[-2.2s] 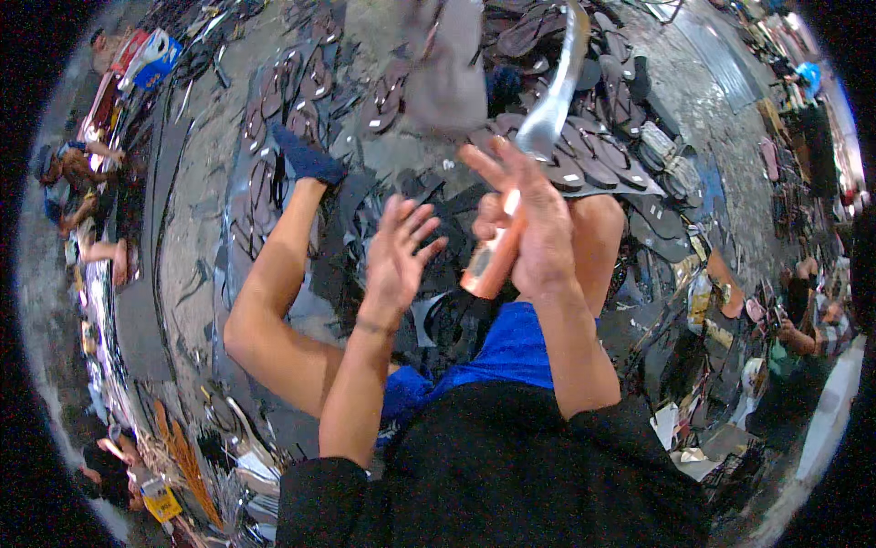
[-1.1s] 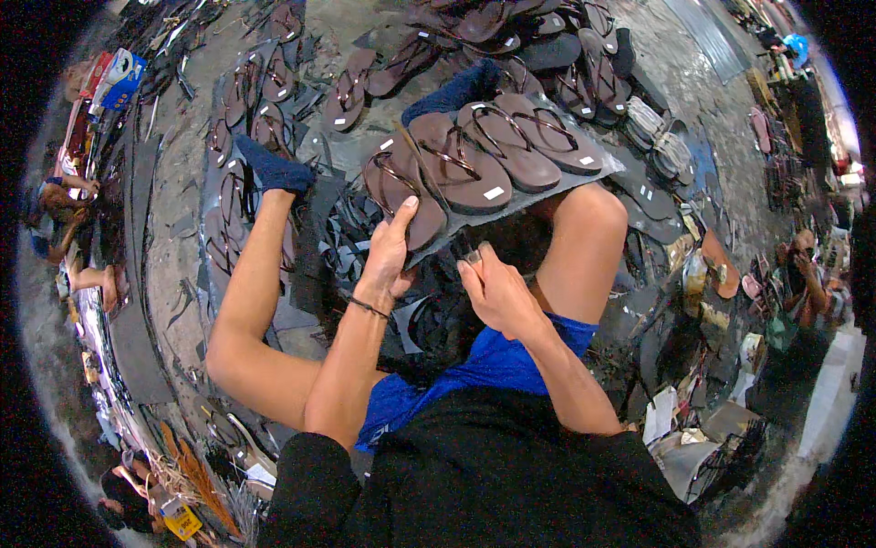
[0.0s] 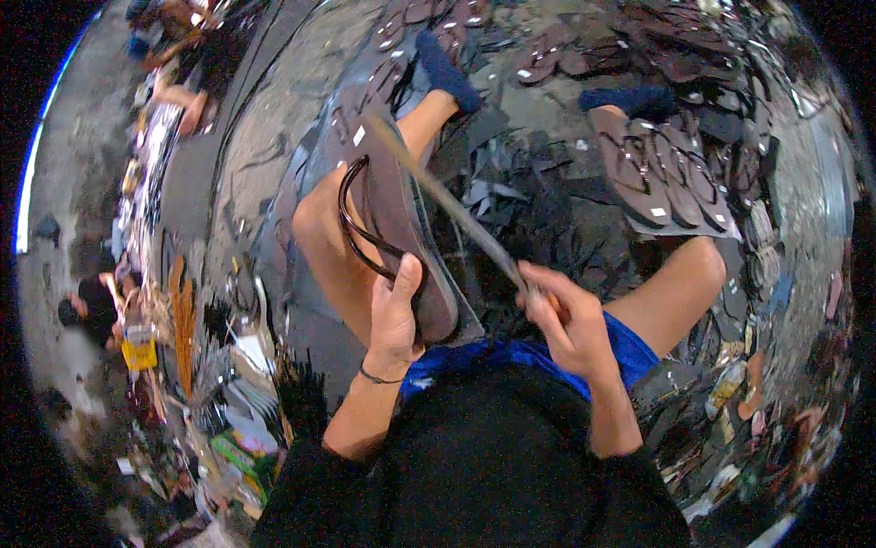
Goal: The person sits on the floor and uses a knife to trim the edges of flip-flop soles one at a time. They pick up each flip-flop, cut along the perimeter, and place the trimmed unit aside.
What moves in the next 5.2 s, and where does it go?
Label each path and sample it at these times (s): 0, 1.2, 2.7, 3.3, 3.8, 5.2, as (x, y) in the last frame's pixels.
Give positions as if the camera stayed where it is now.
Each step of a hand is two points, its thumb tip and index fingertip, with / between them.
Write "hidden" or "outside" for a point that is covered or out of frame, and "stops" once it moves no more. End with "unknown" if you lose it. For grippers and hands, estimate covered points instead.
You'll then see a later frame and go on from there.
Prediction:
long knife with orange handle: (490, 247) (494, 194) (629, 185) (537, 302) (485, 294) (436, 185)
brown flip-flop: (400, 230) (397, 315) (422, 127) (429, 205) (423, 290) (430, 361)
left hand: (408, 257)/(424, 245) (335, 214)/(346, 205) (417, 204)/(418, 177) (464, 219)/(474, 207) (458, 354)/(453, 320) (372, 262)/(412, 272)
right hand: (532, 301)/(526, 272) (513, 288)/(520, 256) (642, 243)/(630, 221) (559, 359)/(573, 339) (499, 319)/(504, 304) (467, 232)/(474, 212)

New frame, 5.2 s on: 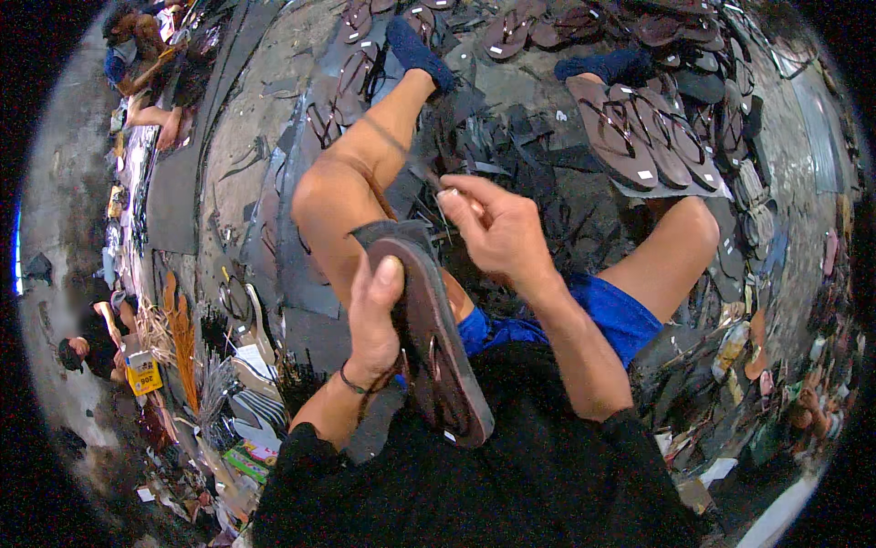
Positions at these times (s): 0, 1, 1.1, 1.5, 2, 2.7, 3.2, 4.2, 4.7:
long knife with orange handle: (418, 167) (420, 272) (407, 272) (453, 144) (504, 281) (478, 321) (489, 195) (596, 190) (575, 135)
brown flip-flop: (430, 342) (425, 341) (427, 342) (373, 231) (398, 234) (386, 262) (436, 223) hidden hidden
brown flip-flop: (612, 134) (612, 134) (612, 134) (612, 134) (612, 134) (612, 134) (612, 134) (562, 107) (557, 116)
brown flip-flop: (653, 138) (653, 138) (653, 138) (653, 138) (653, 138) (653, 138) (653, 138) (612, 122) (611, 121)
brown flip-flop: (686, 142) (686, 142) (686, 142) (686, 142) (686, 142) (686, 142) (686, 142) (656, 135) (654, 131)
left hand: (361, 250)/(402, 256) (445, 304)/(449, 276) (454, 303)/(455, 274) (446, 427)/(453, 356) (402, 231)/(423, 215) (395, 280)/(416, 270) (427, 255)/(452, 244) (563, 128)/(563, 137) (555, 136)/(559, 141)
right hand: (453, 210)/(458, 190) (509, 286)/(500, 263) (488, 284)/(480, 263) (490, 235)/(479, 185) (540, 324)/(550, 298) (524, 361)/(528, 336) (489, 264)/(488, 255) (585, 238)/(595, 238) (562, 183)/(574, 194)

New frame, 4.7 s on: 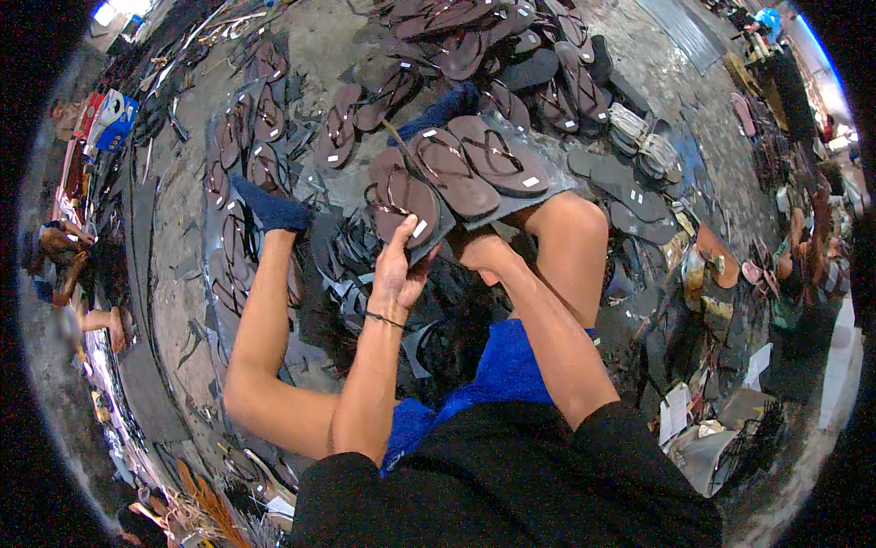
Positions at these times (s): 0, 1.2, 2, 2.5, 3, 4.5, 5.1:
long knife with orange handle: (438, 195) (389, 421) (319, 410) (304, 313) (434, 377) (288, 365) (325, 356)
brown flip-flop: (401, 200) (333, 479) (351, 467) (287, 428) (300, 374) (334, 424) (313, 464)
brown flip-flop: (453, 173) (420, 222) stops
brown flip-flop: (498, 155) (451, 185) stops
left hand: (409, 219)/(417, 219) (256, 445)/(263, 425) (326, 426)/(318, 403) (376, 519)/(368, 476) (306, 379)/(309, 356) (344, 442)/(362, 425) (244, 415)/(256, 399)
right hand: (447, 246)/(465, 247) (456, 433)/(442, 415) (383, 406)/(368, 381) (367, 371)/(340, 333) (488, 407)/(484, 385) (327, 376)/(326, 360) (387, 391)/(374, 364)

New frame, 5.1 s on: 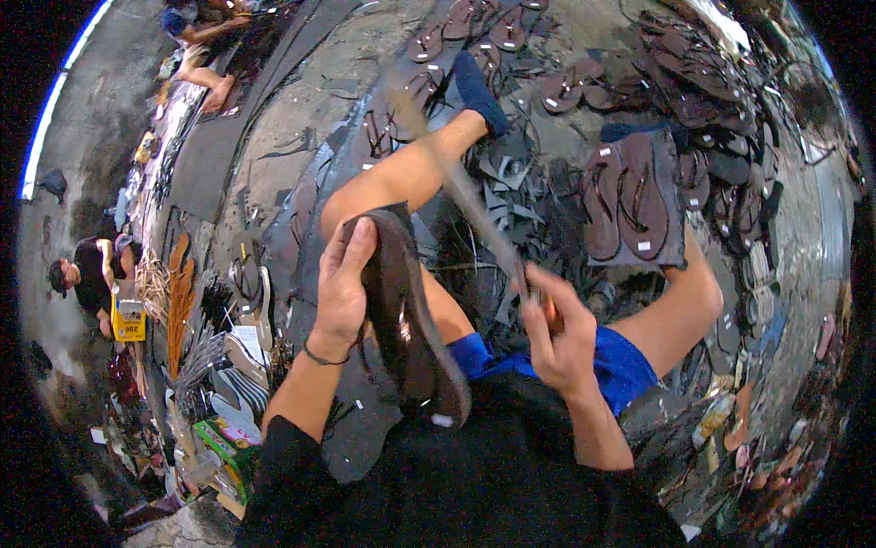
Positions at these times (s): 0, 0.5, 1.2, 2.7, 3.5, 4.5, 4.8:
long knife with orange handle: (493, 236) (471, 314) (621, 183) (478, 306) (662, 286) (617, 218) (615, 210)
brown flip-flop: (407, 318) (418, 352) (426, 166) (423, 280) hidden hidden hidden
brown flip-flop: (602, 200) (602, 200) (602, 200) (602, 200) (608, 192) (600, 169) (602, 173)
brown flip-flop: (643, 196) (643, 196) (643, 196) (643, 196) (660, 191) (663, 184) (663, 184)
left hand: (365, 223)/(386, 220) (402, 274)/(409, 261) (306, 204)/(332, 180) (460, 342)/(464, 324) (621, 205)/(601, 209) (602, 177)/(598, 189) (607, 183)/(608, 197)
right hand: (522, 304)/(530, 275) (531, 356)/(541, 324) (636, 244)/(619, 229) (482, 344)/(490, 321) (637, 315)/(636, 304) (603, 252)/(607, 261) (598, 256)/(605, 263)

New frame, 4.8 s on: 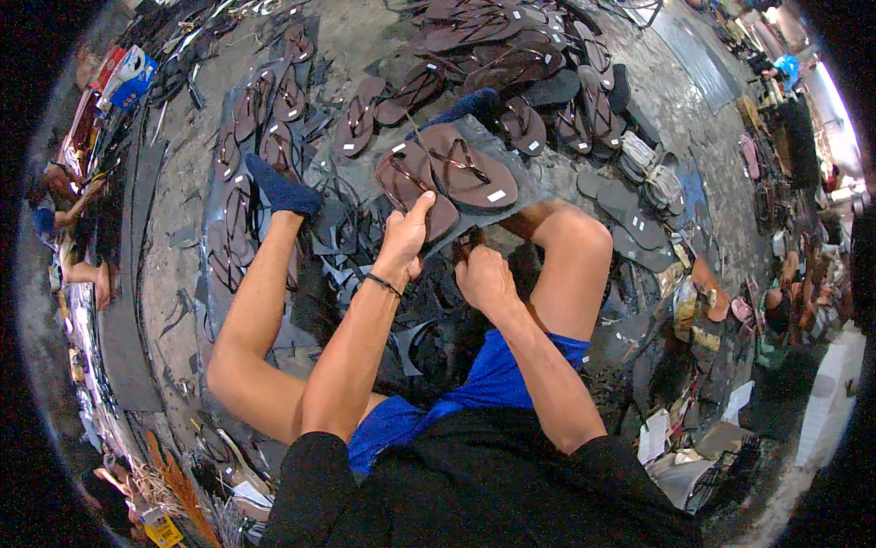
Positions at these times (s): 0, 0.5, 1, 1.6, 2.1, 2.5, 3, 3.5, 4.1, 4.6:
long knife with orange handle: (450, 212) (457, 203) (448, 198) (632, 226) (552, 254) (597, 243) (551, 303) (564, 321) (401, 431) (301, 361)
brown flip-flop: (415, 190) (421, 198) (406, 198) (353, 301) (401, 326) (389, 337) (368, 335) (314, 358) (270, 433) (272, 446)
left hand: (425, 196)/(436, 206) (439, 201)/(443, 212) (425, 202)/(439, 211) (368, 334)/(346, 310) (387, 344)/(373, 322) (378, 347)/(366, 322) (367, 343)/(364, 324) (361, 353)/(365, 331) (308, 419)/(325, 403) (310, 416)/(348, 420)
right hand: (459, 265)/(472, 266) (458, 244)/(463, 222) (455, 214)/(464, 206) (632, 240)/(622, 237) (553, 272)/(550, 280) (592, 273)/(603, 257) (555, 314)/(562, 302) (570, 321)/(569, 313) (468, 442)/(449, 423) (353, 384)/(336, 355)

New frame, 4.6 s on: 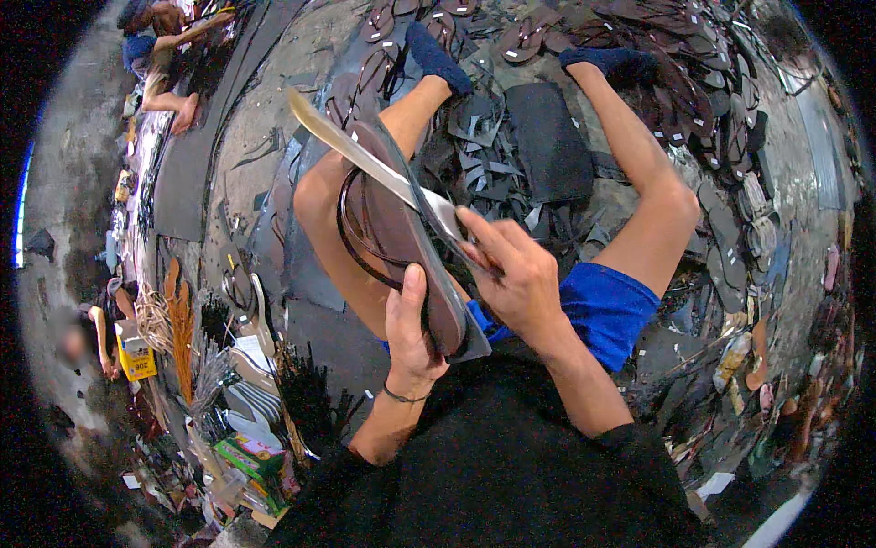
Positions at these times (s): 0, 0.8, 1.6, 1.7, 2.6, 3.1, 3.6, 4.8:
long knife with orange handle: (424, 203) (474, 295) (440, 208) (449, 193) (537, 273) (494, 175) (484, 307) (463, 111)
brown flip-flop: (401, 244) (389, 306) (458, 307) (459, 299) (438, 231) (471, 296) (407, 322) (396, 202)
left hand: (401, 266)/(439, 287) (322, 195)/(335, 191) (460, 247)/(449, 234) (432, 224)/(426, 211) (471, 260)/(469, 238) (469, 360)/(474, 322) (370, 236)/(387, 221) (443, 358)/(452, 291)
right hand: (467, 250)/(469, 210) (522, 340)/(522, 308) (529, 221)/(522, 212) (548, 175)/(533, 179) (567, 320)/(576, 297) (490, 243)/(495, 241) (542, 347)/(545, 321) (524, 212)/(509, 151)

